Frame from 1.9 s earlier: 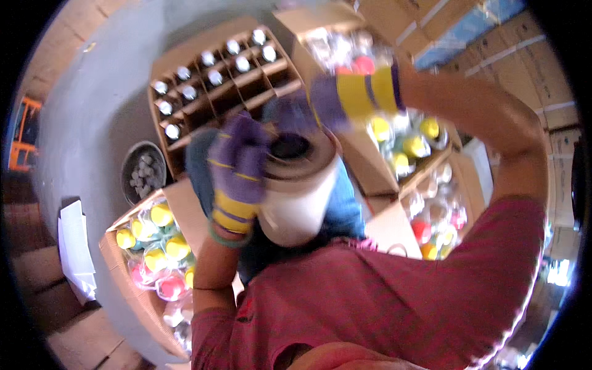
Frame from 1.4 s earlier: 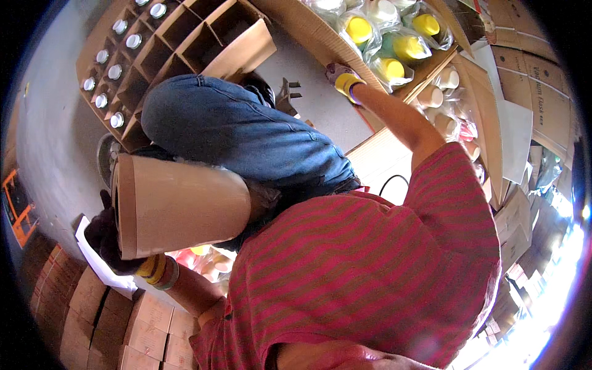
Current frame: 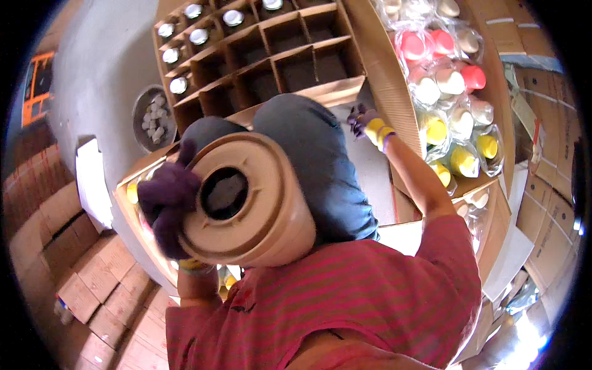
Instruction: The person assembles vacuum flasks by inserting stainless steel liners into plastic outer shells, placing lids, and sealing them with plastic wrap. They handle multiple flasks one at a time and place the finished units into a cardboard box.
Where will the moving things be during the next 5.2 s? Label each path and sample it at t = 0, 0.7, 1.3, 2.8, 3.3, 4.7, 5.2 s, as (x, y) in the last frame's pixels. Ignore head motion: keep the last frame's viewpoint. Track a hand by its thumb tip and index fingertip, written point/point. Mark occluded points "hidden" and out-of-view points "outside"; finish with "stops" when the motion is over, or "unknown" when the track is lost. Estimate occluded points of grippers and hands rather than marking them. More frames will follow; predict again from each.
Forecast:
beige vacuum flask: (252, 202) (283, 291) (301, 262) (245, 173) (267, 207) (284, 160) (134, 267)
clear plastic bag: hidden hidden hidden (259, 166) (335, 60) (266, 133) (140, 312)
small metal wrench: (355, 118) (299, 267) (335, 126) hidden hidden hidden hidden
left hand: (174, 206)/(177, 192) (242, 250)/(240, 256) (236, 206)/(247, 202) (168, 177)/(180, 152) (238, 150)/(241, 121) (281, 245)/(258, 224) (121, 266)/(111, 258)
right hand: (351, 116)/(354, 110) (319, 260)/(297, 245) (314, 117)/(330, 100) (288, 197)/(258, 182) (394, 32)/outside (353, 188)/(342, 175) (130, 271)/(117, 269)

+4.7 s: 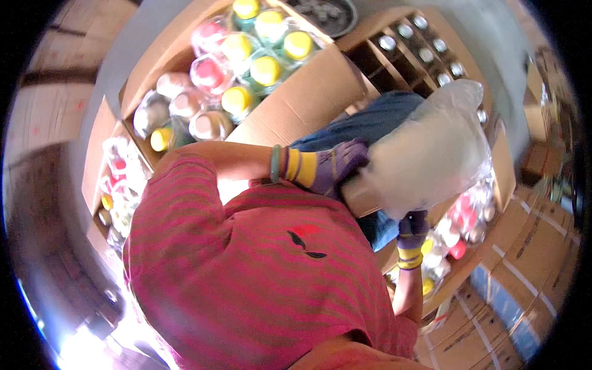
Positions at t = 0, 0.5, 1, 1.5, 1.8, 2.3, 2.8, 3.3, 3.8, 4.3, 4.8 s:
beige vacuum flask: (418, 165) (316, 33) (153, 51) (190, 56) (191, 56) (195, 42) (179, 65) (183, 60) hidden hidden hidden
clear plastic bag: (435, 148) (321, 42) (152, 55) (179, 49) (181, 47) (189, 37) (174, 65) (179, 59) hidden hidden hidden
pink flask shell: (211, 35) (211, 35) (211, 35) (211, 35) (211, 35) (211, 35) (211, 35) (211, 35) (208, 45) outside (503, 170)
clear plastic bag: (209, 38) (209, 38) (209, 38) (209, 38) (209, 38) (209, 38) (209, 38) (209, 38) (195, 56) (221, 15) (495, 162)
left hand: (347, 197)/(367, 168) (281, 4)/outside (130, 26)/(118, 26) (141, 33)/(135, 36) (148, 44)/(137, 43) (190, 59)/(174, 53) (176, 80)/(171, 81) (189, 60)/(185, 49) (221, 23)/(216, 15) (202, 9)/outside (426, 151)/(445, 96)
right hand: (400, 217)/(405, 205) (363, 42)/(363, 18) (196, 58)/(203, 53) (259, 67)/(254, 54) (343, 73)/(332, 68) (365, 78)/(354, 69) (360, 77)/(348, 67) (358, 76)/(341, 69) (332, 75)/(326, 69) (321, 68)/(319, 60) (468, 209)/(538, 199)

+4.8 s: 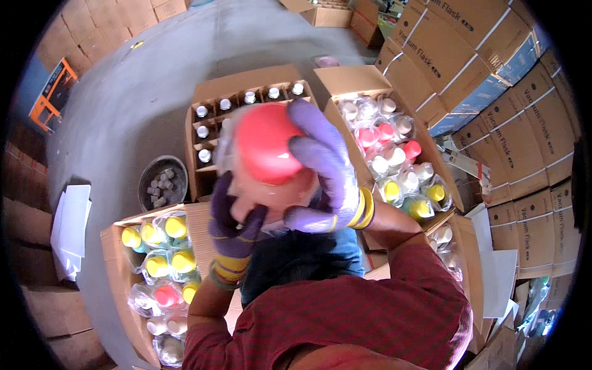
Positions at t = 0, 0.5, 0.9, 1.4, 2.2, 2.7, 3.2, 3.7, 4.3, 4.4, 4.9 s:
pink flask shell: (270, 166) (297, 174) (291, 191) (296, 223) (295, 212) (299, 213) (303, 222) (305, 230) (302, 226) (298, 203) (298, 203)
clear plastic bag: (259, 176) (287, 182) (289, 163) (291, 186) (290, 142) (329, 248) (330, 218) stops
red flask base cap: hidden hidden (288, 128) (290, 187) (288, 169) (292, 166) (297, 177) (298, 176) (294, 165) (291, 129) (262, 111)
left hand: (262, 208)/(226, 174) (240, 179)/(251, 173) (266, 142)/(273, 130) (257, 177)/(263, 158) (268, 160)/(265, 133) (270, 159)/(278, 154) (279, 194)/(272, 164) (293, 233)/(294, 193) (282, 212)/(285, 162) (276, 145)/(268, 113) (240, 122)/(238, 113)
right hand: (284, 219)/(288, 144) (332, 191)/(343, 170) (323, 280)/(306, 280) (302, 174)/(293, 166) (320, 138)/(314, 132) (340, 249)/(332, 242) (328, 156)/(318, 142) (329, 156)/(320, 143) (340, 145)/(308, 128) (336, 103)/(301, 104) (288, 120)/(283, 99)

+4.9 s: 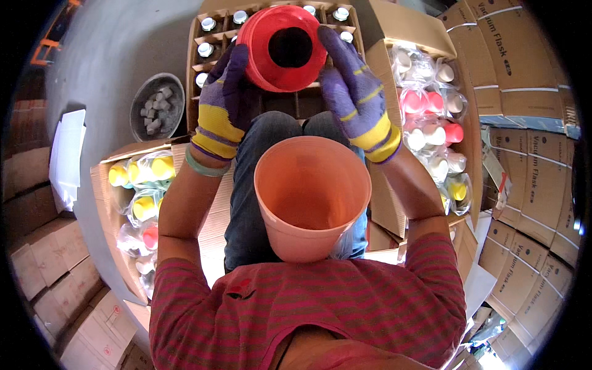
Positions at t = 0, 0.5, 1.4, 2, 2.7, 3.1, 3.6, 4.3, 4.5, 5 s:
pink flask shell: (311, 199) (311, 199) (311, 199) (311, 199) (311, 199) (311, 199) (311, 199) (305, 213) (306, 209) (313, 206)
red flask base cap: (282, 48) (260, 37) (268, 48) (275, 42) (307, 79) (305, 80) (294, 70) (306, 81) stops
shiny silver flask liner: (201, 80) (201, 80) (201, 80) (201, 80) (206, 81) (205, 85) (236, 27) (310, 156) (313, 175) (330, 173)
left hand: (243, 61)/(244, 43) (233, 51)/(232, 36) (255, 62)/(241, 45) (261, 63)/(246, 43) (213, 85)/(201, 70) (216, 90)/(203, 75) (240, 80)/(207, 42) (266, 151)/(266, 100) (266, 160)/(285, 129) (296, 173)/(284, 116)
right hand: (323, 76)/(323, 37) (320, 49)/(310, 25) (269, 69)/(285, 36) (269, 56)/(286, 21) (299, 83)/(315, 68) (307, 78)/(319, 57) (341, 29)/(289, 38) (355, 167)/(335, 100) (366, 148)/(334, 104) (332, 170)/(325, 143)

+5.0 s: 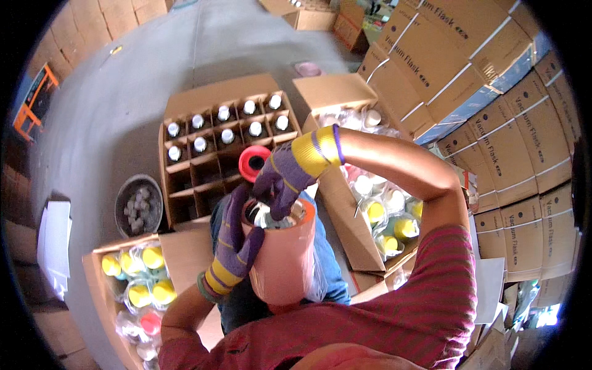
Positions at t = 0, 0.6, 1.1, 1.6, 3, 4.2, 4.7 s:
pink flask shell: (281, 257) (280, 259) (281, 258) (286, 260) (290, 265) (287, 249) (283, 265)
red flask base cap: (255, 163) (255, 163) (255, 163) (255, 163) (255, 163) (290, 156) (278, 211)
shiny silver flask liner: (275, 216) (273, 218) (274, 222) (280, 227) (284, 241) (283, 231) hidden
left hand: (258, 229)/(240, 191) (259, 233)/(243, 193) (266, 240)/(237, 191) (278, 250)/(245, 194) (231, 196)/(229, 173) (258, 148)/(282, 139) (231, 190)/(258, 179)
right hand: (280, 218)/(274, 204) (285, 217)/(270, 205) (295, 229)/(271, 215) (293, 236)/(279, 219) (286, 251)/(288, 229) (315, 117)/(298, 115) (324, 231)/(294, 201)

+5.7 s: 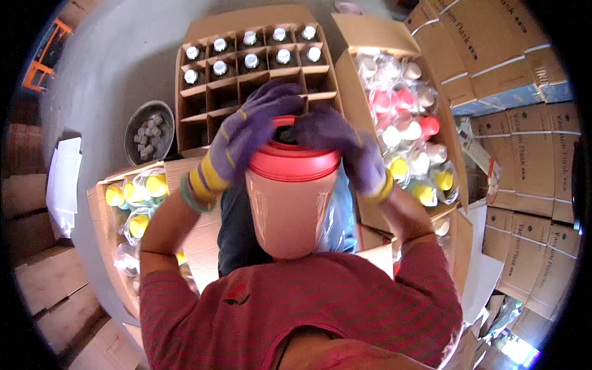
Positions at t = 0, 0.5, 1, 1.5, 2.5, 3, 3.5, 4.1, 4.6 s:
red flask base cap: (292, 150) (286, 150) (282, 150) (281, 153) (285, 146) (303, 157) (282, 155) (297, 148) (298, 163)
left hand: (269, 127)/(290, 101) (244, 111)/(277, 99) (259, 122)/(284, 104) (267, 117)/(290, 89) (260, 137)/(296, 106) (287, 166)/(310, 155) (257, 126)/(283, 99) (271, 129)/(302, 98) (251, 160)/(270, 159)
right hand: (352, 142)/(312, 139) (337, 143)/(305, 130) (348, 150)/(303, 138) (345, 140)/(305, 133) (349, 158)/(306, 146) (342, 137)/(305, 131) (326, 177)/(295, 157) (346, 134)/(306, 130) (382, 159)/(388, 139)

